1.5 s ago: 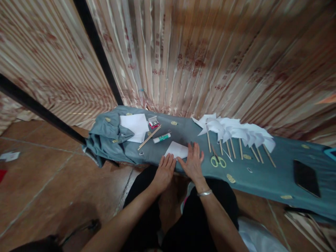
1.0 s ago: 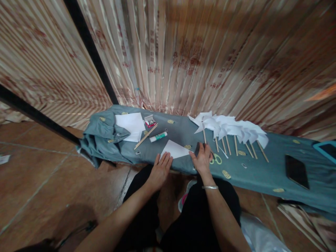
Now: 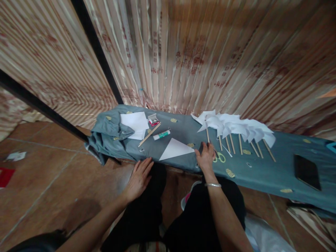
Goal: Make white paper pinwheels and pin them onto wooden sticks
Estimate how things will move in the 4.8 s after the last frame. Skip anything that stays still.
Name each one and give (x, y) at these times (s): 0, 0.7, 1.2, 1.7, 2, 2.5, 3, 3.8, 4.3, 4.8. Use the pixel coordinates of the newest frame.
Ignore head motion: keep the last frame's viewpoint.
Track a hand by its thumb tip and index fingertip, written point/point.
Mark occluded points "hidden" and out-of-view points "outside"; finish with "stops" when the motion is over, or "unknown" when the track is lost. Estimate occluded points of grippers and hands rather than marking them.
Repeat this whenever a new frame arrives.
creased white paper square: (176, 149) (176, 149) (176, 148) (173, 151) (176, 150) (174, 150) (182, 159) (182, 156) (185, 153) (186, 153)
left hand: (148, 174)/(154, 163) (163, 159)/(161, 163) (161, 155)/(163, 161) (160, 157)/(164, 161) (168, 160)/(168, 164) (165, 156)/(163, 159) (168, 168)/(173, 163) (171, 161)/(173, 163) (173, 151)/(176, 142) (180, 169)/(186, 155)
right hand: (197, 149)/(203, 143) (197, 150)/(200, 144) (196, 148)/(197, 142) (187, 149)/(184, 148) (192, 152)/(189, 151) (188, 160)/(183, 156) (189, 162)/(184, 158) (192, 168)/(187, 162) (193, 159)/(195, 153) (194, 159)/(193, 154)

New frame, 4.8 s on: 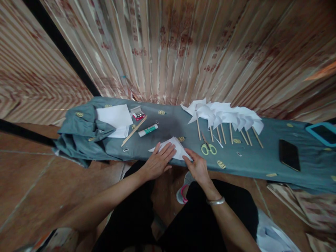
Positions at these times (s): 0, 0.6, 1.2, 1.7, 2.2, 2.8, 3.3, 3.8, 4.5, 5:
left hand: (170, 166)/(176, 151) (173, 165)/(178, 150) (173, 165)/(178, 150) (173, 166)/(177, 150) (173, 166)/(177, 151) (172, 166)/(176, 150) (155, 162)/(160, 148) (147, 163)/(152, 149) (149, 164)/(152, 148) (153, 157)/(155, 145)
right hand: (184, 155)/(183, 150) (185, 155)/(182, 151) (185, 154)/(183, 151) (185, 155)/(183, 151) (178, 162)/(174, 154) (182, 169)/(177, 158) (193, 173)/(188, 161) (194, 174)/(189, 162) (187, 157)/(189, 150) (184, 156)/(186, 151)

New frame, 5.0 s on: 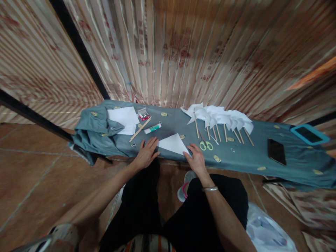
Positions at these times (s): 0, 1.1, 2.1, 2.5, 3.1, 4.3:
creased white paper square: (174, 144) (172, 146) (173, 147) (171, 146) (167, 142) (168, 125)
green-handled scissors: (205, 143) (205, 143) (205, 143) (205, 144) (204, 152) (185, 158)
left hand: (158, 152)/(159, 141) (157, 151)/(161, 150) (159, 151)/(162, 146) (156, 147)/(159, 144) (154, 145)/(145, 133) (155, 127)/(152, 126)
right hand: (185, 151)/(186, 147) (182, 156)/(180, 154) (202, 148)/(196, 142) (207, 145)/(209, 146) (208, 158)/(208, 157) (186, 165)/(178, 155)

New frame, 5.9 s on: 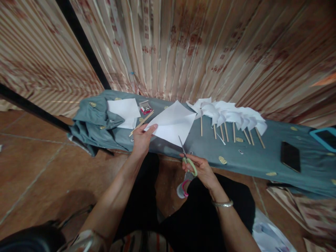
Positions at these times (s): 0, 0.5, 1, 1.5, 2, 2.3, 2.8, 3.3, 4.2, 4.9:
creased white paper square: (174, 124) (176, 126) (177, 128) (179, 130) (177, 130) (178, 131) (178, 131) (179, 132) (175, 129) (174, 148)
green-handled scissors: (187, 159) (187, 159) (187, 158) (187, 158) (186, 158) (187, 157) (187, 157) (187, 158) (185, 159) (205, 150)
left hand: (159, 125)/(155, 124) (161, 128)/(158, 126) (161, 129)/(158, 127) (164, 131)/(161, 131) (163, 131)/(160, 130) (164, 132)/(161, 132) (165, 133)/(162, 132) (165, 134)/(163, 134) (161, 131)/(158, 131) (165, 144)/(161, 142)
right hand: (184, 166)/(179, 156) (184, 165)/(179, 157) (184, 165)/(179, 157) (184, 163)/(179, 158) (183, 163)/(179, 157) (183, 162)/(179, 159) (183, 162)/(181, 161) (181, 163)/(185, 167) (182, 164)/(180, 162) (195, 152)/(200, 142)

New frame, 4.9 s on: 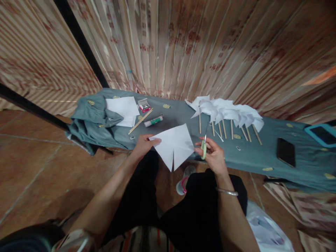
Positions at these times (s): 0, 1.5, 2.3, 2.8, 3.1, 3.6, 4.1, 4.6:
creased white paper square: (174, 145) (165, 121) (168, 114) (168, 115) (168, 115) (167, 114) (167, 115) (165, 116)
green-handled scissors: (204, 146) (187, 144) (174, 154) stops
left hand: (164, 141)/(161, 140) (169, 131)/(163, 128) (170, 124)/(165, 119) (171, 125)/(166, 121) (171, 125)/(165, 120) (170, 124)/(164, 119) (169, 124)/(164, 121) (167, 128)/(165, 128)
right hand: (194, 149)/(199, 139) (178, 146)/(180, 142) (169, 156)/(166, 154) stops

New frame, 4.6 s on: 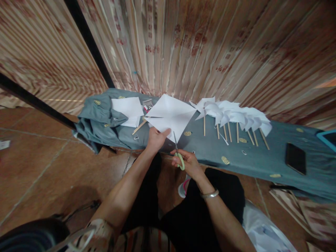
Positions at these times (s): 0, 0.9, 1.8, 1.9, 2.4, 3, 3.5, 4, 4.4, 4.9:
creased white paper square: (169, 117) (173, 121) (175, 123) (175, 123) (176, 125) (176, 127) (176, 126) (163, 117) (165, 122) (180, 140)
green-handled scissors: (178, 154) (179, 153) (180, 153) (180, 153) (181, 153) (181, 153) (181, 152) (179, 157) (199, 145) (207, 142)
left hand: (171, 129)/(169, 129) (174, 134)/(171, 133) (176, 137)/(173, 134) (176, 137)/(173, 134) (177, 139)/(174, 137) (177, 140)/(174, 138) (177, 140)/(175, 139) (166, 129)/(162, 127) (165, 135)/(162, 130) (171, 147)/(170, 147)
right hand: (170, 158)/(170, 155) (171, 157)/(171, 154) (172, 157)/(172, 153) (172, 157)/(172, 154) (172, 157)/(173, 154) (172, 156)/(174, 157) (173, 156)/(174, 156) (172, 162)/(174, 160) (194, 144)/(191, 144) (195, 145)/(197, 140)

